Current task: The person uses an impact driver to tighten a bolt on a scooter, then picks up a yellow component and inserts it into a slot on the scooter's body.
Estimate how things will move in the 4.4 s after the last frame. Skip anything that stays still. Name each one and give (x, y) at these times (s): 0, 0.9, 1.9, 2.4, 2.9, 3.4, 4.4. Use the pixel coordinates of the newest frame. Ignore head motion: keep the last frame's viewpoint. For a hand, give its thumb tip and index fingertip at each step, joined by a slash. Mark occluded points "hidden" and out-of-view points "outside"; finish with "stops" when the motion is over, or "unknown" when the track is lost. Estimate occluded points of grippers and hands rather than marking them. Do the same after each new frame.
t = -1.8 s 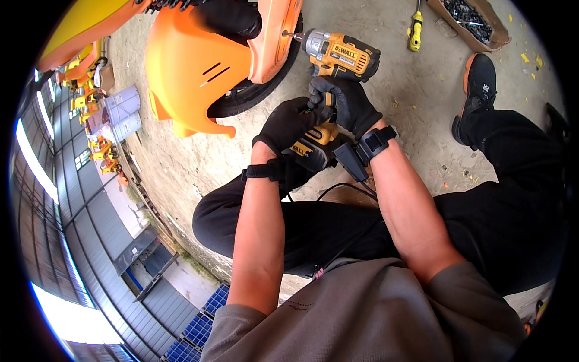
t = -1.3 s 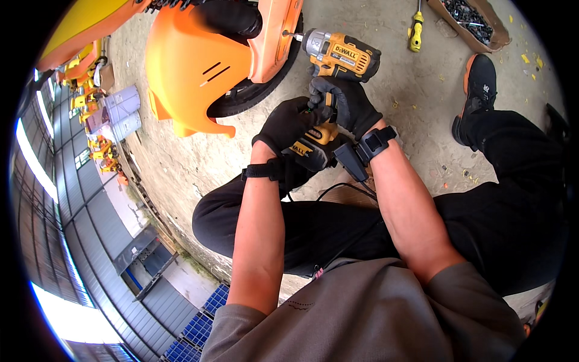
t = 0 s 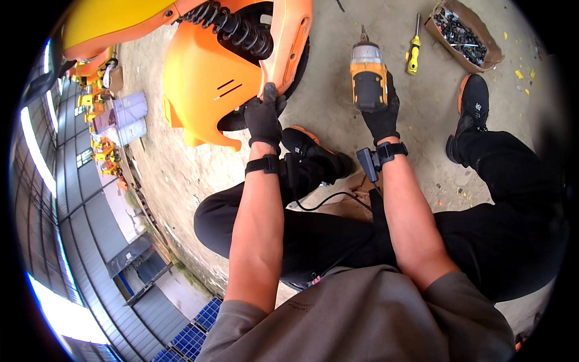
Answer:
yellow and black DeWalt impact driver: (368, 80) (369, 104) stops
left hand: (270, 85)/(269, 85) (271, 87)/(275, 91) (321, 84)/(328, 91) (302, 65)/(300, 77) (267, 86)/(272, 92) (264, 83)/(265, 84) (263, 83)/(267, 84)
right hand: (375, 81)/(371, 69) (367, 101)/(377, 93) (428, 91)/(431, 86) unknown

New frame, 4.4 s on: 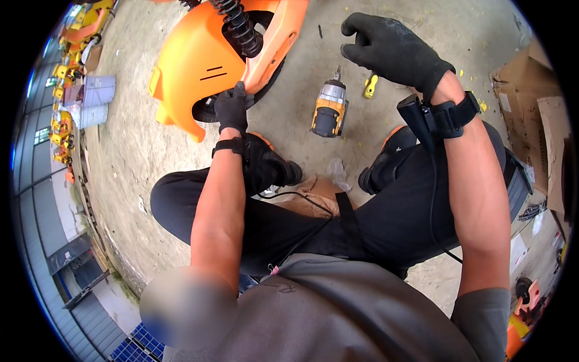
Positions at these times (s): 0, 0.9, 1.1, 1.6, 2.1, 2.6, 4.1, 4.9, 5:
left hand: (239, 83)/(242, 86) (277, 114)/(277, 118) (269, 103)/(270, 110) (257, 93)/(261, 103) (252, 90)/(256, 98) (271, 101)/(271, 105) (307, 89)/(305, 93) (335, 110)/(311, 78) (334, 108)/(308, 80)
right hand: (348, 50)/(351, 33) (353, 39)/(358, 25) (360, 40)/(364, 25) (361, 42)/(363, 29) (359, 45)/(362, 33) (358, 45)/(363, 33) (355, 36)/(361, 27) (434, 10)/(424, 2) (500, 34)/(485, 20)

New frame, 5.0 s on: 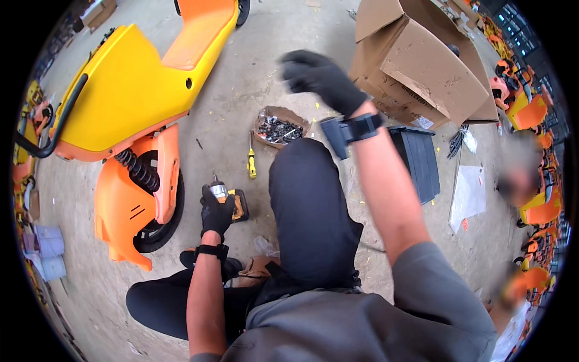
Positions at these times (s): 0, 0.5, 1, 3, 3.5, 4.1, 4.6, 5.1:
small yellow plastic piece: hidden hidden hidden hidden (232, 138) (204, 178) (209, 181) (197, 194)
left hand: (232, 198)/(205, 186) (233, 180)/(207, 175) (222, 188)/(212, 184) (223, 191)/(208, 178) (218, 169)/(207, 136) (200, 189)/(195, 176) (205, 190)/(204, 183) (193, 202)/(190, 196)
right hand: (288, 67)/(281, 64) (383, 129)/(381, 132) (354, 161)/(355, 163) (337, 139)/(336, 138) (248, 142)/(236, 127) (213, 181)/(203, 172) (216, 179)/(213, 175) (202, 188)/(199, 190)

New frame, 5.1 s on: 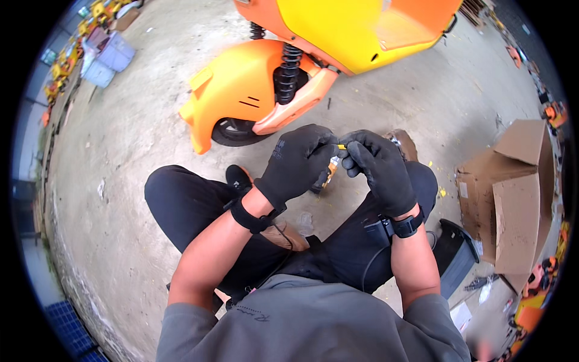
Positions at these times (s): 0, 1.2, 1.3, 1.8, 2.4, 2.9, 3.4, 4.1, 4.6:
small yellow plastic piece: (341, 147) hidden hidden hidden (166, 135) (136, 92) (153, 53) (132, 55) (135, 64)
left hand: (333, 149)/(332, 142) (278, 123)/(280, 124) (263, 120)/(266, 123) (203, 129)/(210, 129) (161, 140)/(165, 138) (131, 92)/(137, 95) (150, 53)/(154, 55) (132, 52)/(135, 55) (135, 62)/(135, 67)
right hand: (352, 147)/(343, 145) (301, 123)/(300, 121) (286, 122)/(288, 119) (211, 123)/(212, 122) (252, 74)/(273, 75) (246, 86)/(279, 82) (233, 95)/(262, 87) (163, 98)/(169, 103) (145, 158)/(149, 168)

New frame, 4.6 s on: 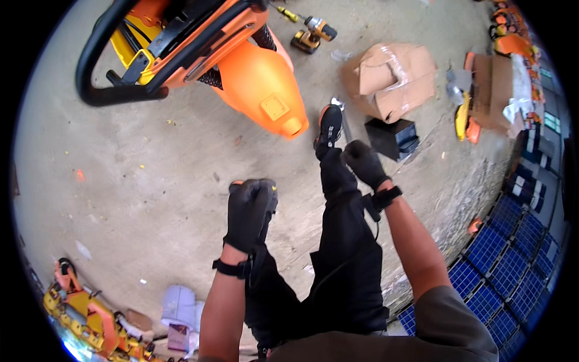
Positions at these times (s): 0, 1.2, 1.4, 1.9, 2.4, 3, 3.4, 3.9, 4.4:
left hand: (270, 189)/(275, 188) (269, 81)/(267, 85) (271, 82)/(269, 86) (269, 92)/(271, 98) (273, 98)/(274, 97) (271, 89)/(272, 91) stops
right hand: (343, 155)/(348, 152) (369, 57)/(371, 59) (362, 21)/(363, 24) outside outside outside outside stops

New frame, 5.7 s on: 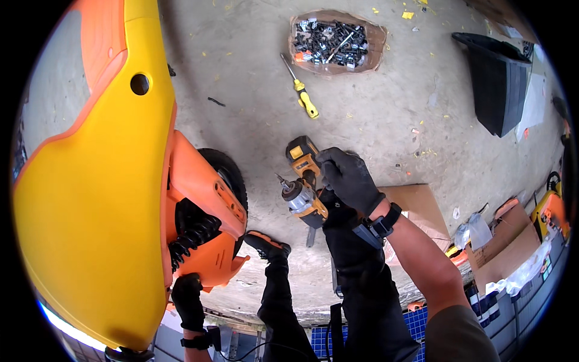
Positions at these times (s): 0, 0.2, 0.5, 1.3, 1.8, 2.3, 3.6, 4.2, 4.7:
yellow and black DeWalt impact driver: (304, 185) (304, 185) (303, 185) (301, 177) (308, 162) (306, 193) (190, 255) (175, 227) (160, 231)
small yellow plastic piece: hidden hidden hidden (197, 276) (199, 272) (200, 271) hidden hidden (127, 243)
left hand: (195, 280)/(197, 279) (195, 281)/(197, 279) (195, 280)/(197, 278) (198, 281)/(197, 273) (197, 276)/(200, 270) (198, 276)/(202, 269) (165, 298)/(164, 295) (126, 259)/(125, 258) (126, 243)/(125, 241)
right hand: (328, 165)/(324, 162) (328, 174)/(324, 170) (307, 200)/(316, 167) (295, 207)/(312, 181) (302, 194)/(318, 169) (297, 223)/(314, 204) (180, 267)/(192, 266) (162, 236)/(174, 239) (158, 243)/(166, 242)

